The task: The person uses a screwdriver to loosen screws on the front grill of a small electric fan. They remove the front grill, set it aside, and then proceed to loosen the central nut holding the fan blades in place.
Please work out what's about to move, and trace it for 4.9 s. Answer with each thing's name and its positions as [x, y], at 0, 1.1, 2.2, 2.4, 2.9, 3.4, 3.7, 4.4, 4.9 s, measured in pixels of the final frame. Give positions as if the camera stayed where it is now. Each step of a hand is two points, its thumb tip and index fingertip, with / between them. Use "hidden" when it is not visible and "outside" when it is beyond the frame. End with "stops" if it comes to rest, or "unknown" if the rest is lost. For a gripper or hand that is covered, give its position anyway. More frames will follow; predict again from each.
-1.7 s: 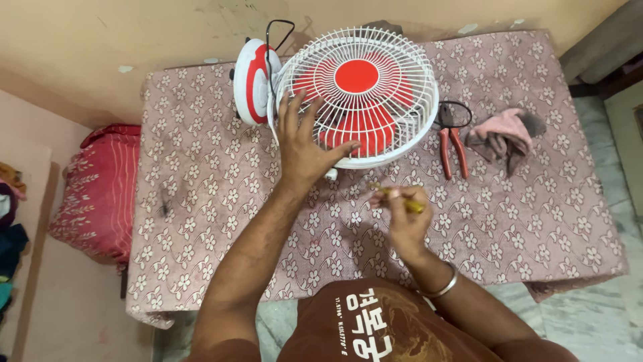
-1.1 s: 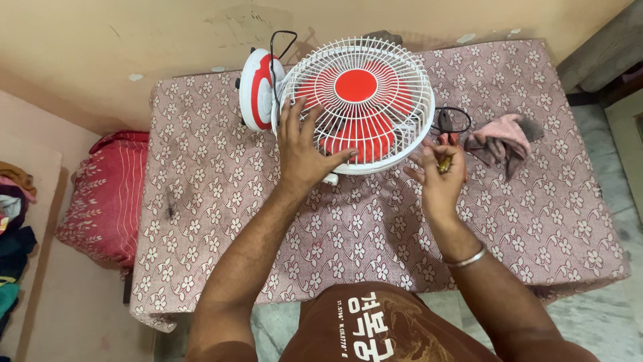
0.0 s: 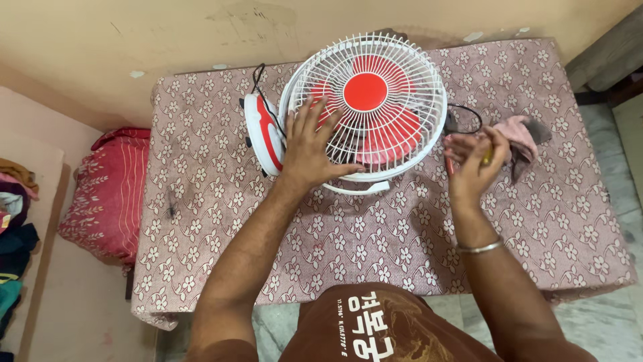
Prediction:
yellow-handled screwdriver: [486, 156] [446, 171] [390, 177] [389, 176] [384, 172] [361, 171] [358, 170] [479, 146] [447, 149]
left hand: [362, 172]/[340, 107] [360, 172]/[341, 109] [352, 175]/[339, 108] [328, 183]/[336, 113] stops
right hand: [484, 137]/[476, 127] [430, 157]/[427, 167] [374, 174]/[374, 181] [370, 176]/[374, 171] [378, 173]/[386, 160] [356, 176]/[358, 156] [355, 177]/[356, 155] [457, 137]/[478, 122] [431, 147]/[430, 149]

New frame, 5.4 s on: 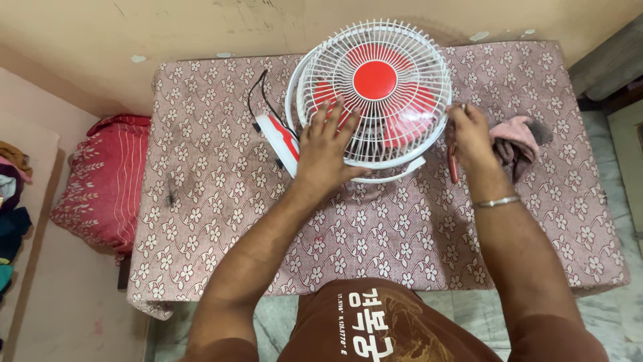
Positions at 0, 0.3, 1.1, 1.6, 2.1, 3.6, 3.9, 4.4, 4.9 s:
yellow-handled screwdriver: [462, 109] [462, 90] [461, 99] [462, 100] [463, 101] [436, 142] [418, 142] [407, 133] [409, 138]
left hand: [367, 177]/[357, 108] [383, 168]/[362, 106] [377, 160]/[356, 104] [377, 156]/[353, 98] [371, 151]/[357, 104] [371, 150]/[356, 106] [370, 150]/[357, 105] [372, 150]/[358, 104] [374, 154]/[360, 106]
right hand: [449, 109]/[448, 112] [449, 90]/[447, 91] [453, 96]/[445, 95] [452, 97]/[446, 100] [454, 96]/[448, 100] [433, 138]/[432, 132] [409, 145]/[412, 136] [397, 129]/[417, 132] [400, 139]/[417, 142]

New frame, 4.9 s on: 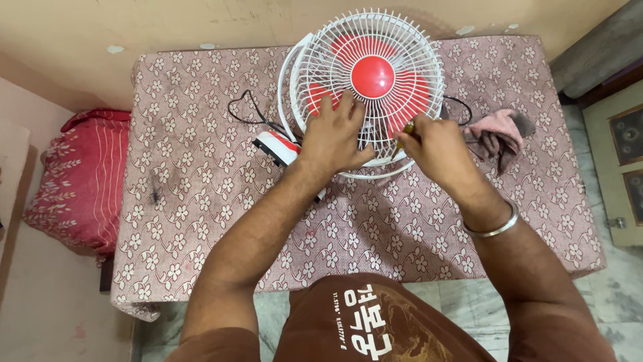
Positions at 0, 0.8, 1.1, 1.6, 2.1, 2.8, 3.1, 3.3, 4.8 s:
white front grill with red center: [372, 82] [370, 83] [370, 83] [370, 82] [370, 81] [371, 80] [370, 72] stops
yellow-handled screwdriver: [405, 134] [413, 177] [430, 156] [417, 136] [426, 158] [447, 171] [444, 158] [441, 158] [412, 142]
left hand: [369, 150]/[355, 102] [367, 146]/[351, 102] [368, 146]/[353, 101] [368, 146]/[353, 102] [369, 144]/[352, 100] [367, 144]/[352, 102] [367, 134]/[354, 91] [367, 133]/[354, 88] [374, 127]/[355, 84]
right hand: [396, 135]/[412, 137] [409, 180]/[414, 172] [425, 152]/[426, 150] [408, 140]/[417, 140] [420, 156]/[420, 153] [463, 173]/[458, 170] [465, 159]/[456, 156] [462, 159]/[455, 155] [406, 140]/[408, 139]

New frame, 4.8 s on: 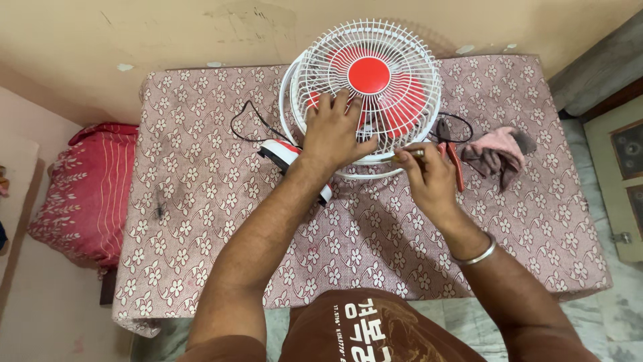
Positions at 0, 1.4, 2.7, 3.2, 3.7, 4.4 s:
yellow-handled screwdriver: [410, 155] [452, 140] [465, 107] [411, 92] [309, 111] [306, 113]
left hand: [373, 140]/[354, 98] [369, 146]/[355, 103] [301, 110]/[300, 92] [295, 114]/[301, 95] [294, 122]/[280, 94] [299, 129]/[296, 100]
right hand: [404, 153]/[406, 152] [461, 136]/[461, 133] [449, 111]/[455, 98] [402, 102]/[395, 92] [309, 117]/[301, 101] [310, 112]/[297, 106]

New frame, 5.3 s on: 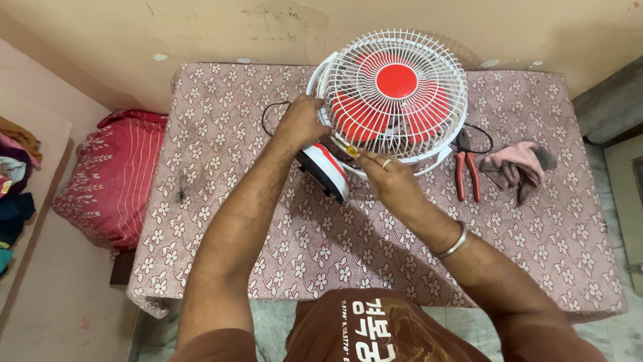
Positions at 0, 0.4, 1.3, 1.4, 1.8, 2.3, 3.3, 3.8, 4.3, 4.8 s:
white front grill with red center: [396, 87] [396, 88] [395, 88] [395, 89] [393, 90] [399, 91] [474, 87] [506, 79] [561, 85] [582, 70]
yellow-handled screwdriver: [349, 150] [351, 158] [385, 180] [408, 178] [482, 134] [494, 143] [515, 159] hidden hidden hidden
left hand: [331, 135]/[322, 103] [332, 126]/[326, 97] [333, 126]/[326, 97] [333, 127]/[326, 98] [334, 128]/[325, 99] [336, 130]/[333, 101] [333, 124]/[330, 102] [334, 127]/[323, 97] [345, 170]/[332, 155] [333, 163]/[325, 150]
right hand: [366, 164]/[357, 158] [359, 175]/[360, 166] [385, 186]/[388, 182] [408, 181]/[413, 176] [466, 122]/[474, 118] [450, 112]/[471, 104] [520, 138]/[511, 140] [560, 128]/[551, 122] [601, 144]/[591, 134] [607, 125]/[599, 120]

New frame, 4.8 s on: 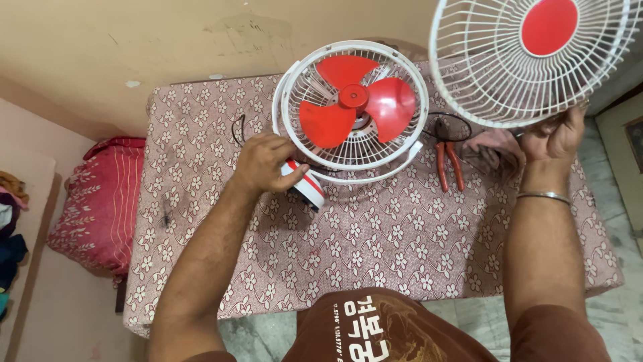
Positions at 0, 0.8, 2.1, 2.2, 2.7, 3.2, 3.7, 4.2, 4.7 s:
white and red electric fan body: [351, 110] [313, 123] [320, 120] stops
white front grill with red center: [541, 40] [500, 62] [500, 50] [496, 48] [459, 76] [509, 54] [509, 55] [522, 66] [501, 92]
pink and gray cloth: [493, 150] [493, 150] [493, 150] [493, 150] [461, 160] [437, 168] [431, 191] stops
red-handled pliers: [447, 158] [447, 158] [447, 158] [447, 158] [447, 158] [415, 170] [407, 194] stops
left hand: [304, 167]/[294, 155] [248, 177]/[239, 168] [447, 78]/[424, 67] [448, 72]/[425, 58] [410, 67]/[413, 53] [427, 59]/[429, 38] [424, 66]/[426, 50] [438, 75]/[431, 69] [470, 120]/[446, 97]
right hand: [572, 92]/[564, 88] [562, 100]/[554, 93] [567, 87]/[551, 84] [565, 98]/[552, 92] [497, 132]/[495, 135] [424, 178]/[427, 163] [489, 145]/[480, 143] [583, 119]/[582, 105] [556, 125]/[563, 119]

